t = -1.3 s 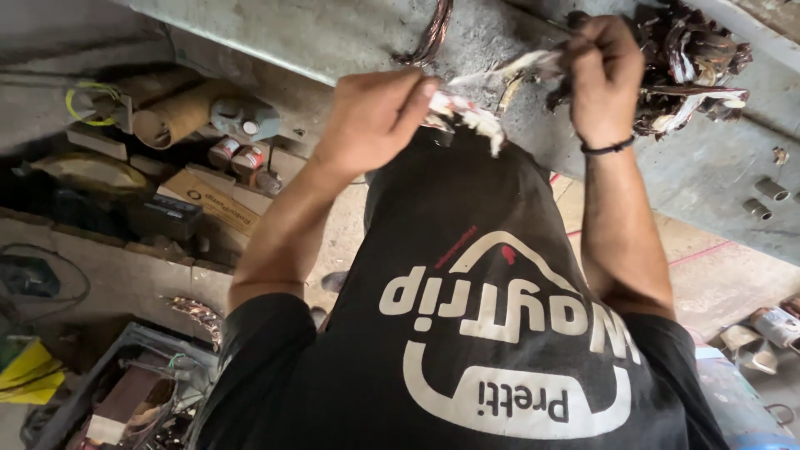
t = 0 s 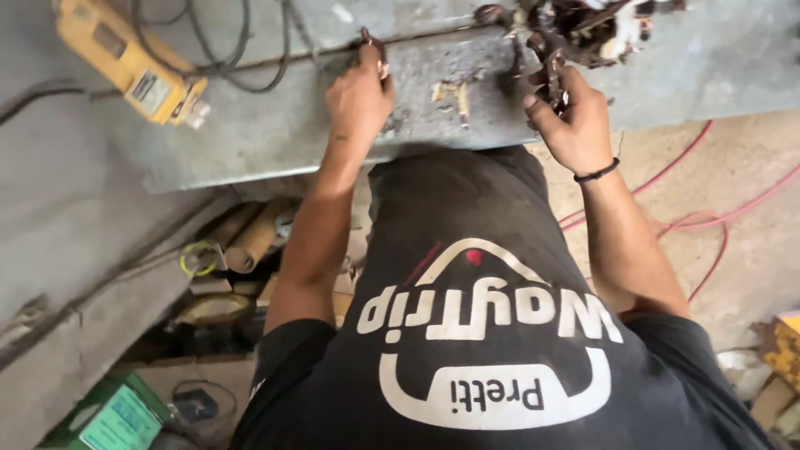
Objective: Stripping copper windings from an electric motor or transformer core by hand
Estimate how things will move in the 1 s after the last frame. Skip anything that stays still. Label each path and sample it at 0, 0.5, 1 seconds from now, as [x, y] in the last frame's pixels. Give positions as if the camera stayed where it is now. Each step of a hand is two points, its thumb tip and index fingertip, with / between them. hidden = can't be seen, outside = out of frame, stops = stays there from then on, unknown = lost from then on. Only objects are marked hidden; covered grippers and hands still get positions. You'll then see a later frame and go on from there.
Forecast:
tangled bunch of dark copper windings: [578, 35] [576, 7] outside
left hand: [390, 78]/[368, 52] [509, 35]/[497, 19] [605, 27]/[520, 10]
right hand: [532, 98]/[538, 82] [611, 19]/outside outside

